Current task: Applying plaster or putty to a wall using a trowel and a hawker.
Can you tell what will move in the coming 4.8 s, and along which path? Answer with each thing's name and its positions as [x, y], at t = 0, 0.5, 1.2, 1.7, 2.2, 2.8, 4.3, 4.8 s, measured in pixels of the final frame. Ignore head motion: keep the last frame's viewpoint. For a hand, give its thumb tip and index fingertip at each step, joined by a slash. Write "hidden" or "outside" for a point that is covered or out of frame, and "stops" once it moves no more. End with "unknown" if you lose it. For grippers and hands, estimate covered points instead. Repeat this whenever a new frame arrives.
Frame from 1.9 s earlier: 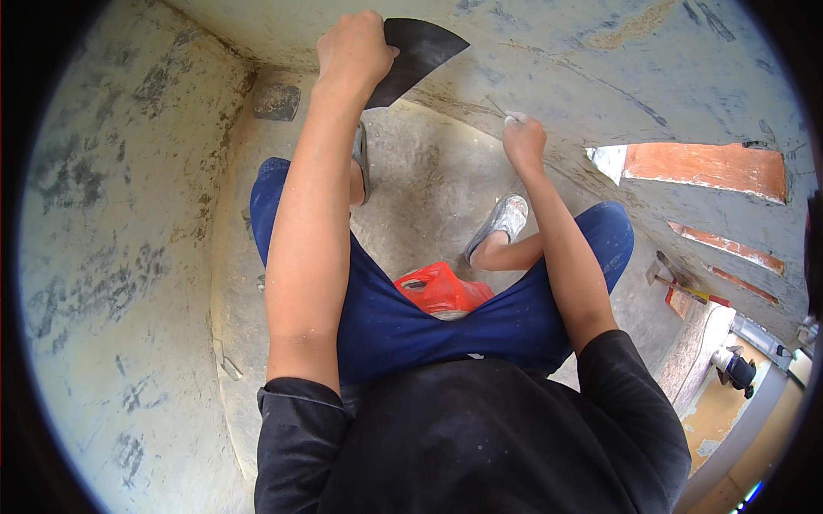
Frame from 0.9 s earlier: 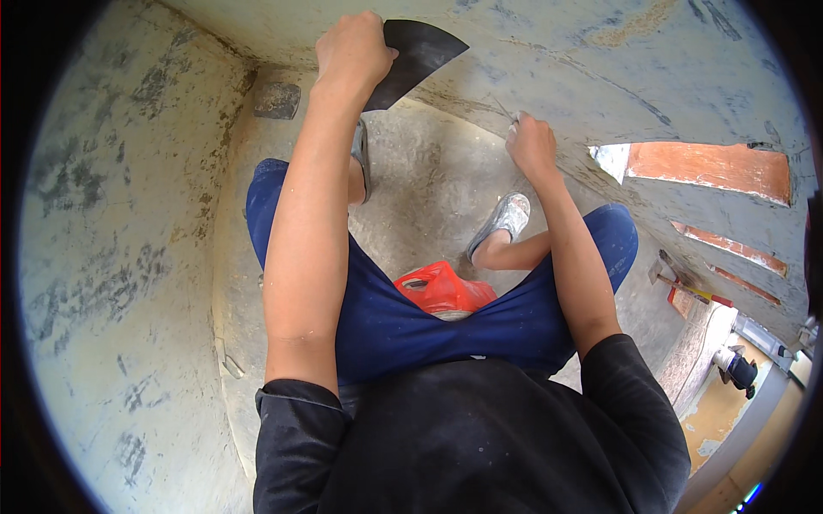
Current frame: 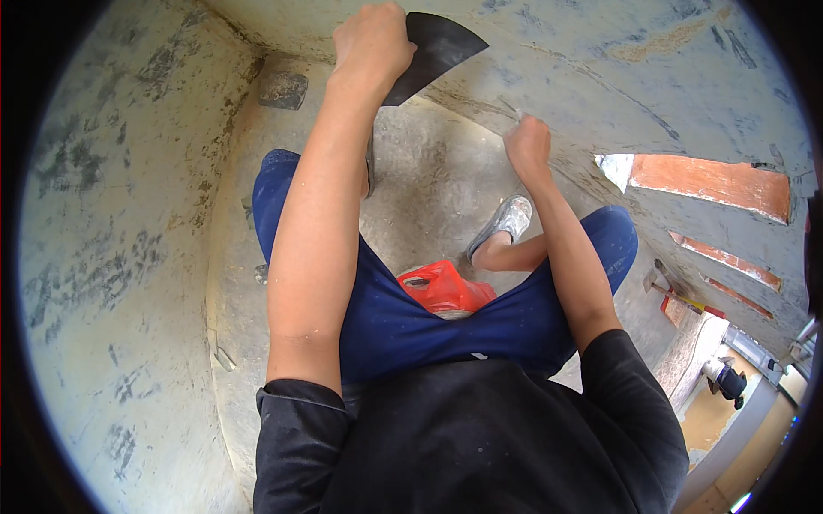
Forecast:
black sandpaper sheet with yellow backing: [436, 49] [430, 51] [432, 55] [429, 54] [361, 38] [359, 23] [409, 119] [447, 166]
wooden-handled putty knife: [516, 114] [510, 116] [507, 119] [514, 115] [507, 95] [489, 89] [487, 93] [517, 145]
left hand: [412, 46]/[388, 33] [407, 49]/[385, 36] [408, 51]/[385, 37] [407, 51]/[387, 36] [341, 40]/[327, 35] [344, 43]/[326, 40] [400, 94]/[376, 77] [425, 152]/[398, 147]
right hand: [519, 128]/[520, 124] [514, 132]/[514, 128] [508, 135]/[510, 132] [517, 127]/[517, 123] [506, 109]/[509, 100] [491, 104]/[490, 98] [489, 101]/[492, 96] [528, 153]/[534, 153]

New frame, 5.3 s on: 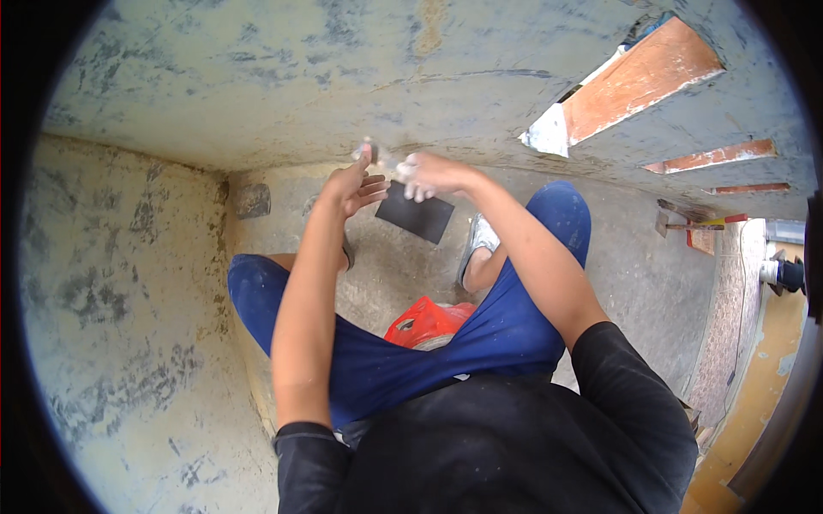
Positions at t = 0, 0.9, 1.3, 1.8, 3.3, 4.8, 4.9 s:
black sandpaper sheet with yellow backing: [415, 213] [409, 215] [409, 220] [412, 207] [455, 176] [461, 166] [461, 166]
wooden-handled putty knife: [387, 161] [332, 175] [340, 173] [346, 158] [365, 153] [365, 139] [362, 137]
left hand: [365, 147]/[369, 169] [325, 180]/[320, 187] [331, 196]/[328, 190] [351, 172]/[336, 176] [370, 157]/[357, 170] [373, 146]/[363, 157] [374, 146]/[360, 157]
right hand: [397, 172]/[401, 181] [428, 230]/[433, 224] [434, 233]/[440, 225] [429, 197]/[430, 195] [471, 156]/[474, 166] [574, 145]/[572, 142] [580, 146]/[578, 139]

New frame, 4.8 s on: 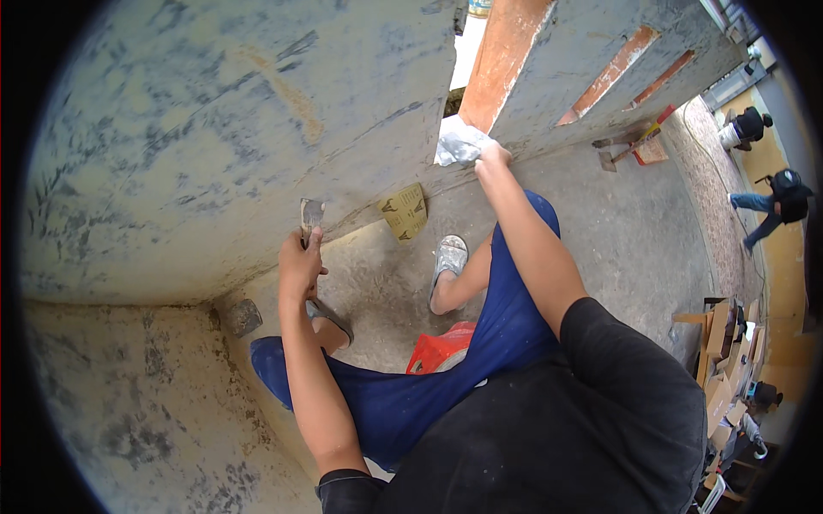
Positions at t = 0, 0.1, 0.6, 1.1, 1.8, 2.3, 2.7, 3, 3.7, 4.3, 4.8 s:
wooden-handled putty knife: [310, 225] [307, 225] [332, 233] [322, 249] [203, 271] [196, 275] [200, 279] [203, 270] stops
worn gray sandpaper piece: [463, 144] [464, 148] [387, 234] [364, 253] [333, 191] [314, 202] [322, 195] [316, 199] [322, 196] [316, 202] [326, 195]
left hand: [318, 228]/[315, 240] [319, 227]/[313, 241] [359, 232]/[354, 237] [342, 252]/[335, 261] [210, 267]/[224, 266] [203, 269]/[218, 272] [204, 276]/[215, 273] [206, 267]/[217, 270] stops
right hand: [487, 143]/[484, 141] [490, 141]/[486, 136] [391, 205]/[381, 207] [355, 258]/[349, 255] [346, 190]/[328, 185] [337, 200]/[315, 198] [348, 186]/[326, 187] [336, 196]/[323, 191] [341, 193]/[330, 188] [334, 198]/[321, 194] [346, 192]/[335, 187]

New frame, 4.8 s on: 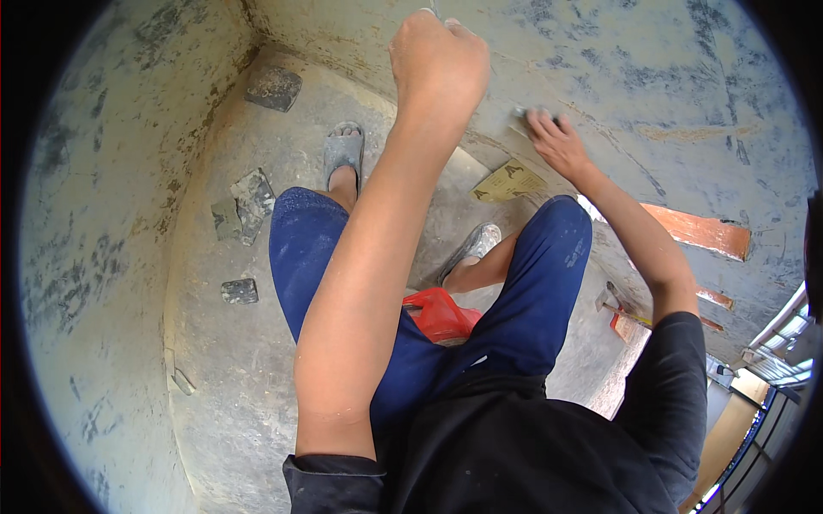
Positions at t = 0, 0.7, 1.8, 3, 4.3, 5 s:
worn gray sandpaper piece: [522, 116] [514, 109] [521, 108] [523, 110] [514, 112] [502, 107]
left hand: [450, 25]/[448, 48] [460, 27]/[459, 45] [467, 33]/[459, 48] [447, 31]/[444, 46] [452, 31]/[445, 44] [472, 41]/[452, 44]

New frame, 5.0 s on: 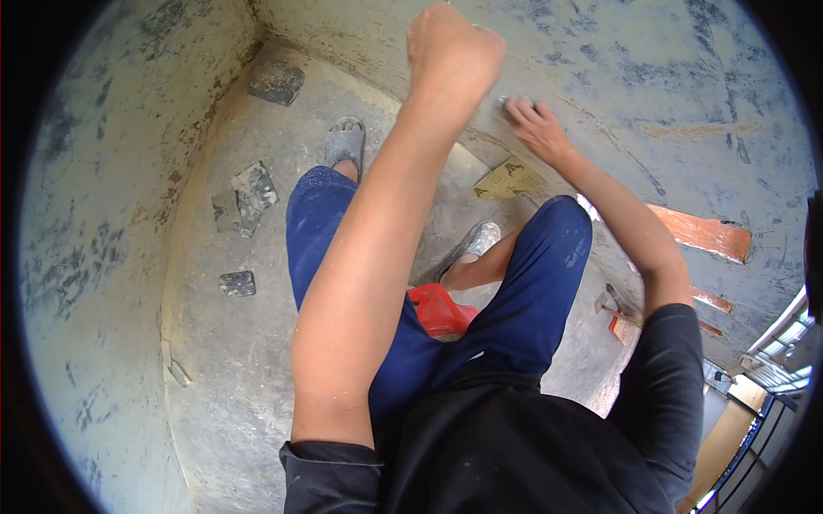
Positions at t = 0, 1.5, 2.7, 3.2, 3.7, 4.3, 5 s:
wooden-handled putty knife: hidden hidden hidden [463, 35] [495, 132] [499, 119] [520, 157]
worn gray sandpaper piece: [505, 104] [530, 111] [520, 106] [537, 159] [523, 179] [525, 180] [523, 226]
left hand: [475, 34]/[455, 37] [479, 48]/[453, 44] [477, 46]/[451, 40] [484, 74]/[457, 78] [520, 169]/[493, 136] [522, 167]/[494, 158] [530, 202]/[505, 194]
right hand: [526, 128]/[526, 117] [546, 132]/[546, 121] [534, 126]/[533, 113] [532, 159]/[526, 162] [529, 171]/[516, 165] [527, 175]/[522, 159] [539, 155]/[509, 156]

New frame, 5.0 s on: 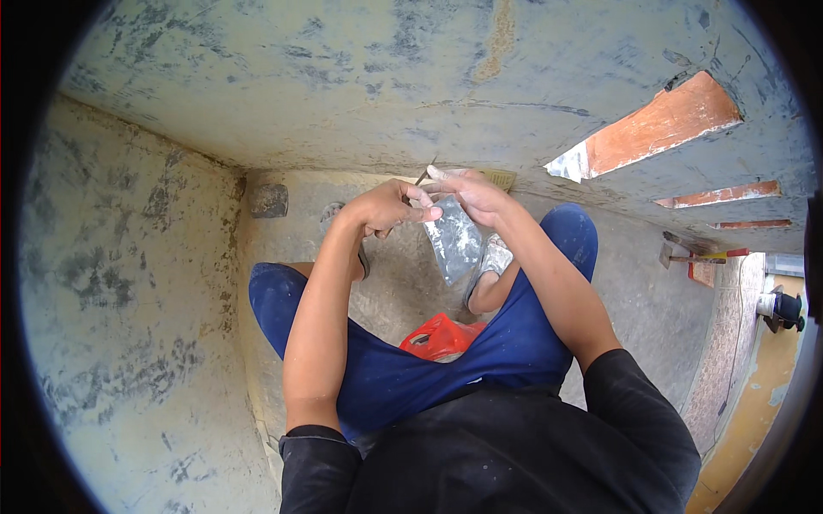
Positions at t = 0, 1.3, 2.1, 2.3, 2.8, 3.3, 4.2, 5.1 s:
wooden-handled putty knife: [419, 181] [460, 135] [456, 133] [457, 132] [458, 134] [466, 134] [480, 134] [480, 134]
worn gray sandpaper piece: [453, 238] [386, 205] [378, 217] [377, 216] [378, 220] [379, 218] [385, 213] [387, 217]
left hand: [442, 215]/[424, 219] [383, 182]/[371, 181] [378, 187]/[371, 183] [376, 186]/[370, 183] [380, 188]/[370, 184] [380, 188]/[375, 184] [388, 182]/[381, 177] [392, 185]/[384, 182]
right hand: [434, 169]/[421, 183] [462, 133]/[465, 138] stops

